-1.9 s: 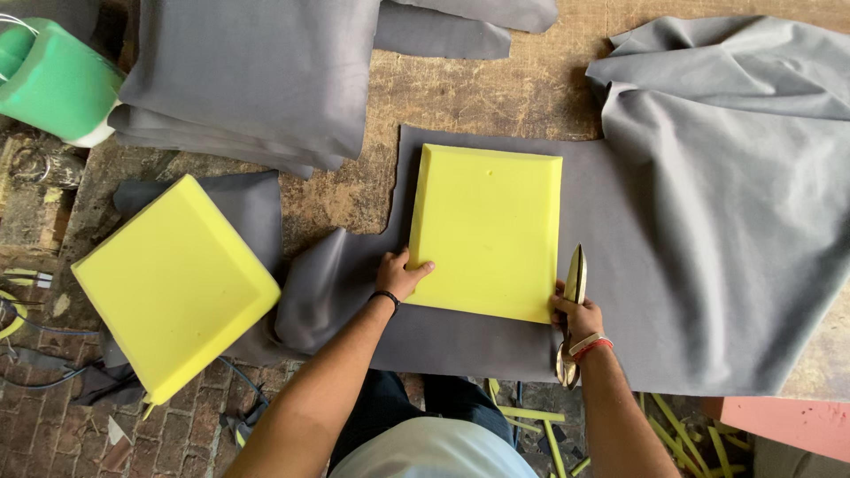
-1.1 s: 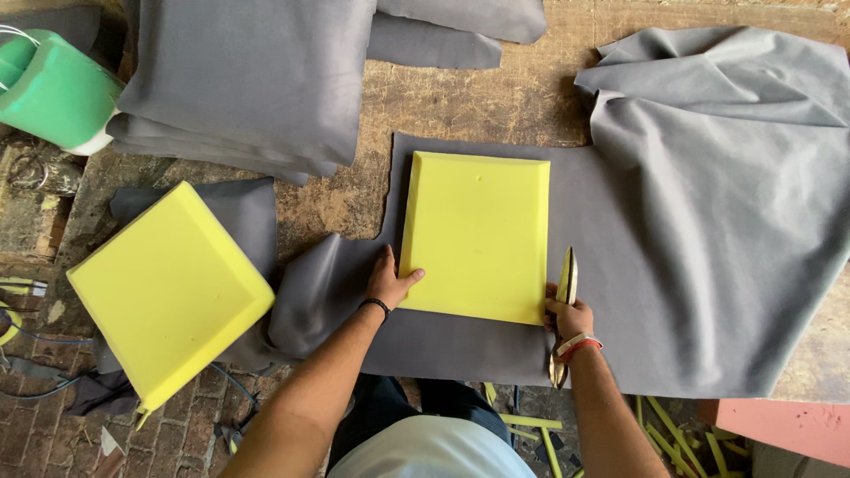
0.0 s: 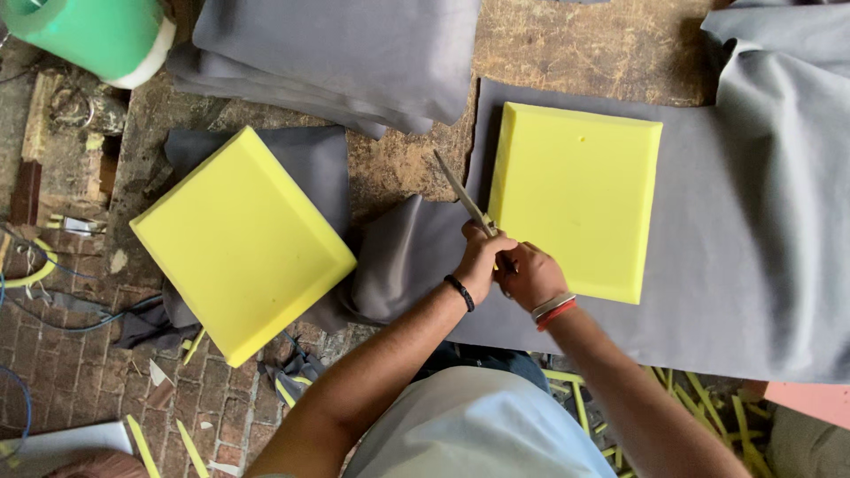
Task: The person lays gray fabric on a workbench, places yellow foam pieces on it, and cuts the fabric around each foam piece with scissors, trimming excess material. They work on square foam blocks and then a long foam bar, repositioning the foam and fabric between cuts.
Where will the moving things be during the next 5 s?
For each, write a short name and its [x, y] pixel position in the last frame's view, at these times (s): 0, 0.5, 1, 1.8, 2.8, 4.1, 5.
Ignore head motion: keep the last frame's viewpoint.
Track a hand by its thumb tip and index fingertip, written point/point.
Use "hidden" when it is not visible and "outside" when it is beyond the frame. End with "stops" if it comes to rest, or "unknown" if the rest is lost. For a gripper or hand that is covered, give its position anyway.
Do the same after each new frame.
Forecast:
large metal scissors: [481, 219] [528, 187] [482, 186] [476, 234] [483, 404] [457, 306] [590, 396]
large gray fabric sheet: [737, 232] [718, 273] [713, 255] [722, 274] [706, 281] [723, 287] [736, 252]
crumpled gray fabric offcut: hidden hidden hidden hidden [385, 253] [398, 259] [384, 288]
left hand: [507, 239]/[491, 224] [442, 229]/[440, 223] [444, 226]/[443, 223] [432, 226]/[427, 223] [429, 285]/[436, 255] [414, 297]/[416, 301] [571, 330]/[588, 309]
right hand: [497, 268]/[503, 258] [573, 213]/[579, 171] [515, 167]/[495, 151] [511, 209]/[503, 193] [466, 439]/[467, 442] [433, 326]/[439, 343] [570, 422]/[567, 430]

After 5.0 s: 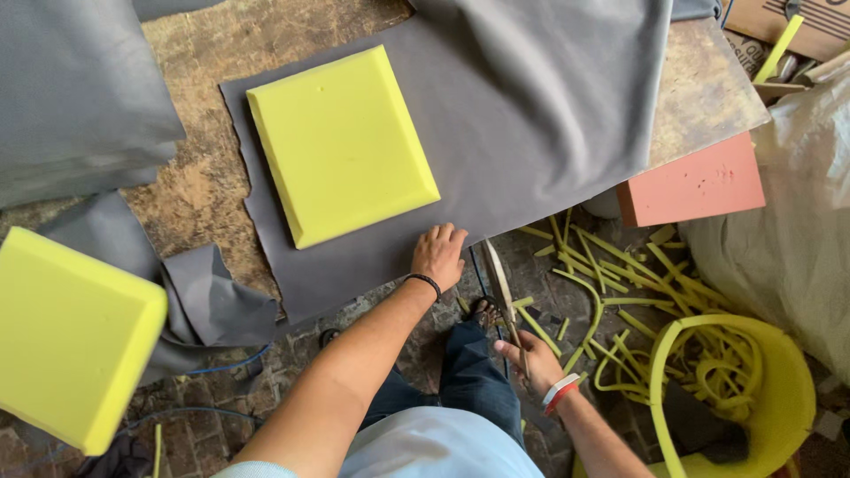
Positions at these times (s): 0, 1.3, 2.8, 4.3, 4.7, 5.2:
large metal scissors: [506, 308] [470, 211] [432, 117] [517, 164] [504, 200] [461, 214]
large gray fabric sheet: [518, 119] [542, 71] [524, 46] stops
square gray fabric piece: hidden hidden hidden [333, 303] [364, 275] [341, 271]
left hand: [458, 261]/[461, 235] [465, 277]/[470, 271] [423, 212]/[371, 156] [384, 226]/[375, 220] [456, 254]/[464, 262] [464, 246]/[471, 256]
right hand: [497, 340]/[504, 349] [470, 248]/[478, 269] [427, 168]/[445, 191] [542, 203]/[562, 212] [537, 218]/[549, 210] [497, 226]/[510, 212]

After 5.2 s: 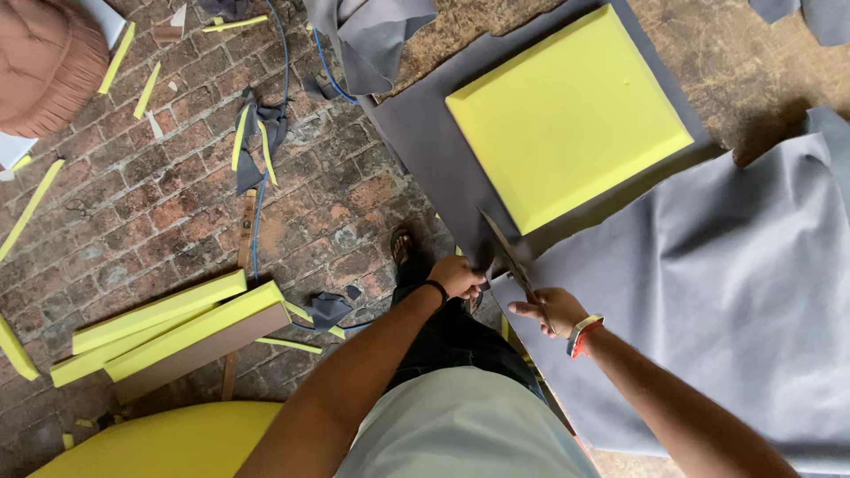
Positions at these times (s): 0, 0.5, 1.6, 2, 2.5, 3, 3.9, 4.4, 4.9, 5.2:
large metal scissors: [518, 271] [490, 234] [434, 134] [629, 252] [640, 259] stops
yellow square foam block: [568, 117] [568, 117] [568, 117] [568, 117] [567, 142] [586, 148] [539, 156] stops
square gray fabric piece: [438, 159] [438, 143] [494, 66] [494, 66] [471, 204] [477, 188] outside [726, 5] [755, 15] [790, 24]
narrow gray fabric strip: hidden [464, 233] [392, 223] [348, 263] hidden hidden hidden hidden hidden hidden
left hand: [485, 279]/[477, 288] [472, 285]/[457, 279] [394, 301]/[386, 300] [361, 180]/[361, 172] [458, 148]/[448, 141] [481, 97]/[481, 104] outside outside outside outside
right hand: [513, 310]/[529, 322] [487, 259]/[505, 270] [440, 171]/[448, 184] [587, 271]/[585, 297] [521, 250]/[558, 268] [597, 243]/[565, 273] [594, 171]/[580, 168] [676, 142]/[703, 143] outside outside

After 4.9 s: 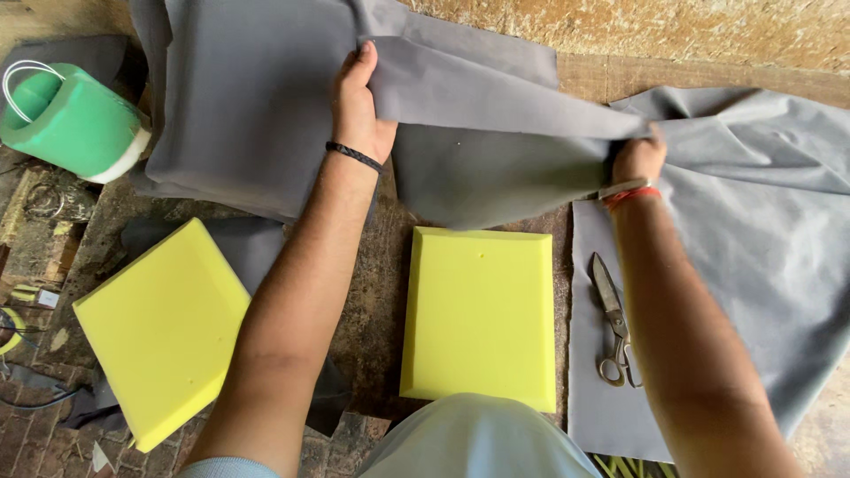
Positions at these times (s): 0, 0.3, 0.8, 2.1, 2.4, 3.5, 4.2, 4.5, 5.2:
square gray fabric piece: [498, 133] [533, 151] [482, 277] [480, 310] [478, 304] [466, 224] [262, 46] [246, 42] [373, 99]
left hand: [367, 41]/[382, 37] [342, 119]/[358, 102] [390, 319]/[387, 313] [400, 360]/[389, 330] [514, 350]/[519, 315] [396, 245]/[374, 229] [337, 162]/[317, 101] [320, 176]/[307, 116] [337, 197]/[334, 148]
right hand: [629, 124]/[628, 105] [703, 133]/[706, 121] [606, 334]/[602, 328] [588, 383]/[591, 365] [531, 375]/[535, 344] [522, 277]/[544, 265] [467, 236]/[488, 223] [576, 334]/[603, 333] [570, 323]/[596, 290]

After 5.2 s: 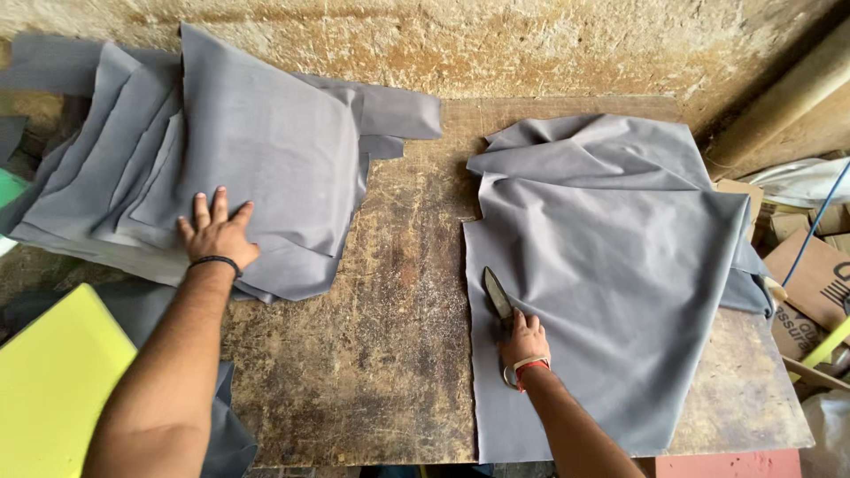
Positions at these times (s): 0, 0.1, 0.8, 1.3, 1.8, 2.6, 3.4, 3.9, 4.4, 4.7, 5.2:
large metal scissors: [507, 319] [510, 321] [690, 354] outside outside [740, 366] [768, 342] [790, 146] [715, 58] [662, 111] [737, 262]
large gray fabric sheet: [611, 266] [611, 266] [582, 287] [598, 318] [588, 341] [555, 363] [569, 387] [581, 300] [551, 236] [537, 252] [547, 260]
square gray fabric piece: [263, 153] [267, 152] [282, 173] stops
left hand: [253, 249]/[246, 203] [264, 249]/[254, 204] [465, 328]/[448, 318] [421, 416]/[434, 390] outside [436, 315]/[418, 297] [396, 287]/[392, 278] [380, 187]/[383, 174] [377, 144]/[372, 145] [381, 171]/[370, 167] [449, 313]/[434, 284]
right hand: [500, 343]/[520, 307] [502, 344]/[520, 312] [640, 357]/[658, 360] outside outside [690, 381]/[707, 370] [727, 380]/[744, 377] [755, 185]/[778, 175] [714, 95]/[728, 81] [664, 146]/[673, 128] [710, 314]/[733, 300]

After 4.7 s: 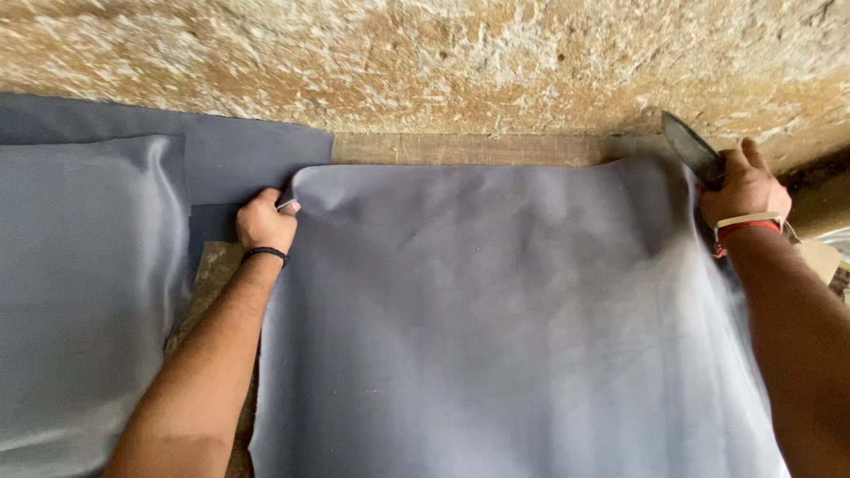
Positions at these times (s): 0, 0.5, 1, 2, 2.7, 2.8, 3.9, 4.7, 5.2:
large metal scissors: [708, 166] [756, 422] outside outside outside [420, 477] [329, 423] [377, 438] outside
large gray fabric sheet: [505, 319] [521, 371] [522, 429] [531, 459] [466, 428] stops
left hand: [295, 202]/[280, 197] [364, 420]/[348, 379] outside outside outside outside outside outside outside
right hand: [706, 184]/[725, 157] [731, 434]/[768, 417] outside outside outside/[431, 473] outside/[418, 463] [340, 461]/[332, 431] outside/[394, 477] outside

